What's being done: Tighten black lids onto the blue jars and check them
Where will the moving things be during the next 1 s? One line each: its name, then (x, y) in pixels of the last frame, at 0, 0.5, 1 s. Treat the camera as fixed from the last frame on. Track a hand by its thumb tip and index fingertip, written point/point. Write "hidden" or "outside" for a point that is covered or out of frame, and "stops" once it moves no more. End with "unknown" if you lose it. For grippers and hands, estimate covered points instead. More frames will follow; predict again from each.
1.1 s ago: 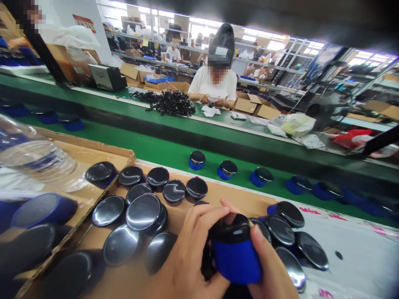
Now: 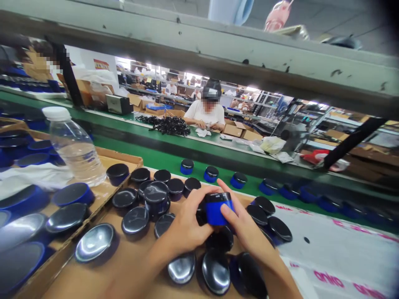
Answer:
blue jar with black lid: (219, 208) (228, 212) (212, 211)
left hand: (217, 222)/(219, 189) (235, 237)/(224, 191) (201, 191)/(211, 188)
right hand: (222, 200)/(218, 180) (232, 187)/(209, 192) (219, 189)/(197, 226)

